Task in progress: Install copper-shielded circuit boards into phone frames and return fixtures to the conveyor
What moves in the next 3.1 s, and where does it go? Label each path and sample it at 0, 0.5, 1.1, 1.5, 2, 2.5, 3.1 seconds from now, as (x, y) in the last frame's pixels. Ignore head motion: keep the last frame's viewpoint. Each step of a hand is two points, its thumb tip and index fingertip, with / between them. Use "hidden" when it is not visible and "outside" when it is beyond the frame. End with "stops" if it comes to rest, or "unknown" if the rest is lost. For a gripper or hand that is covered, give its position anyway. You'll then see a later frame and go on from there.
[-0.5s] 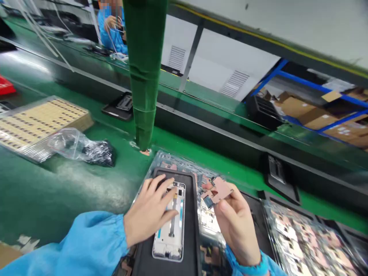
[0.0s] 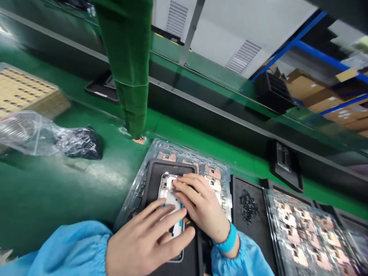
left hand: (169, 230)/(192, 231) (180, 235)/(195, 233) (178, 235)/(196, 234) (175, 231)/(194, 233) (170, 226)/(180, 200) (169, 222)/(178, 193) (170, 214)/(178, 187)
right hand: (180, 192)/(173, 183) (176, 191)/(169, 181) (176, 193)/(169, 181) (175, 194)/(167, 181) (192, 193)/(174, 179) (196, 187)/(182, 184) (191, 195)/(179, 189)

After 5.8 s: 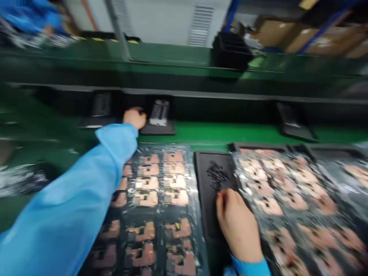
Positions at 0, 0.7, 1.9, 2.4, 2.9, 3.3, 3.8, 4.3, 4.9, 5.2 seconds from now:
black fixture tray with phone frame: (159, 115) (149, 132) stops
black fixture tray with phone frame: (102, 107) (106, 107) (151, 228) stops
copper-shielded circuit board: (162, 104) (154, 120) stops
copper-shielded circuit board: (120, 184) (120, 184) (134, 205) (151, 222) (166, 227) (166, 239) (166, 260) (165, 269) (161, 272) (162, 261)
left hand: (145, 113)/(139, 110) (108, 126)/(107, 122) outside/(96, 253) (92, 271)/(100, 271) (124, 243)/(126, 251) (122, 239)/(122, 251) (119, 259)/(114, 273) (114, 273)/outside outside (115, 275)/(119, 269)
right hand: (219, 192)/(216, 197) (220, 195)/(220, 201) (206, 212)/(211, 216) (124, 273)/outside (140, 237)/(135, 243) (139, 235)/(135, 238) (136, 251)/(132, 256) (135, 261)/(132, 267) (128, 261)/(132, 272) (130, 243)/(131, 265)

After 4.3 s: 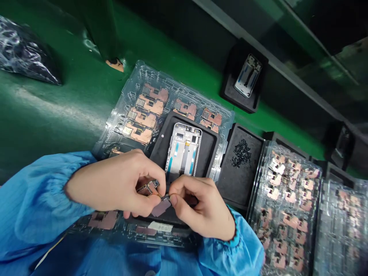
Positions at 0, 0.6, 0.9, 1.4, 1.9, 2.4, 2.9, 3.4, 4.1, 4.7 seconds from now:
copper-shielded circuit board: (155, 198) (154, 198) (157, 195) (171, 183) (227, 168) (252, 159) (242, 147) (191, 138) (191, 132) (188, 135)
left hand: (152, 199)/(156, 204) (150, 205)/(158, 204) (155, 203)/(159, 199) (177, 187)/(170, 183) (265, 188)/(227, 162) (187, 159)/(190, 140) (176, 191)/(204, 189) (173, 197)/(204, 207) (178, 200)/(202, 202) (177, 195)/(205, 204)
right hand: (173, 198)/(171, 202) (169, 197)/(172, 206) (178, 185)/(173, 201) (193, 198)/(188, 173) (247, 195)/(236, 164) (277, 175)/(263, 150) (241, 157)/(260, 144) (189, 142)/(180, 133) stops

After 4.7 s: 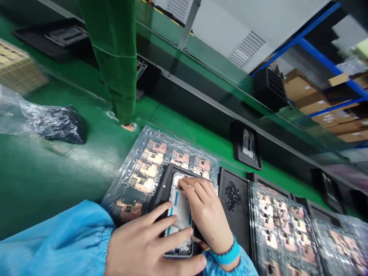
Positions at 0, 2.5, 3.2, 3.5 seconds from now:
black fixture tray with phone frame: (178, 219) (181, 170) (217, 116) (223, 130)
black fixture tray with phone frame: (143, 77) (143, 77) (143, 77) (190, 94)
copper-shielded circuit board: (183, 183) hidden (225, 100) (225, 115)
left hand: (178, 254)/(206, 262) (169, 194)/(170, 175) (212, 105)/(206, 100) (187, 116)/(182, 110)

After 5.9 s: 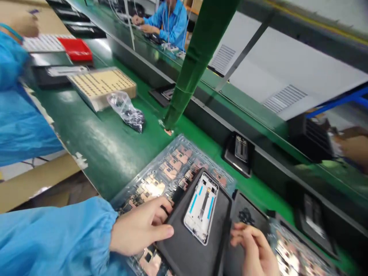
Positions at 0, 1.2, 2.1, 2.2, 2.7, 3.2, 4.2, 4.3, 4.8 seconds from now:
black fixture tray with phone frame: (197, 222) (192, 231) stops
copper-shielded circuit board: (151, 188) (177, 202) (195, 211) (194, 211) (189, 216) (192, 216) (269, 231) (283, 235) (260, 209)
left hand: (175, 236)/(172, 216) (174, 202)/(175, 203) (192, 213)/(194, 217) (192, 213)/(194, 218) (185, 217)/(188, 224) (185, 224)/(191, 221) (257, 225)/(240, 209) (232, 209)/(224, 201) (203, 215)/(215, 214)
right hand: (244, 228)/(238, 236) (213, 224)/(209, 231) (206, 215)/(204, 217) (205, 215)/(204, 218) (199, 219)/(198, 225) (203, 215)/(198, 225) (278, 245)/(259, 220) (293, 248)/(277, 227) (251, 212)/(256, 203)

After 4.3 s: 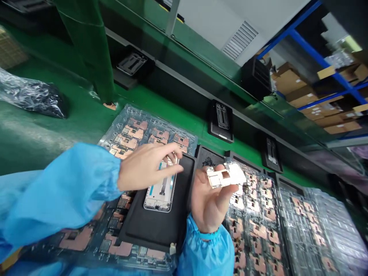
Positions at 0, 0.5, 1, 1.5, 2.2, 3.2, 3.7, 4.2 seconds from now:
black fixture tray with phone frame: (159, 201) (159, 201) (159, 201) (159, 201) (159, 201) (161, 198) (181, 148) (194, 109)
copper-shielded circuit board: (225, 176) (210, 163) (170, 156) (170, 157) (170, 157) (170, 157) (195, 120) (198, 95)
left hand: (184, 170)/(179, 163) (160, 185)/(172, 178) (155, 193)/(175, 190) (158, 192)/(176, 190) (158, 194)/(177, 191) (146, 180)/(145, 172) (185, 118)/(181, 120) (193, 104)/(189, 100)
right hand: (233, 183)/(223, 169) (202, 164)/(207, 154) (166, 160)/(161, 153) (166, 160)/(162, 152) (166, 158)/(161, 153) (193, 189)/(191, 184) (214, 186)/(211, 175) (214, 189)/(208, 189)

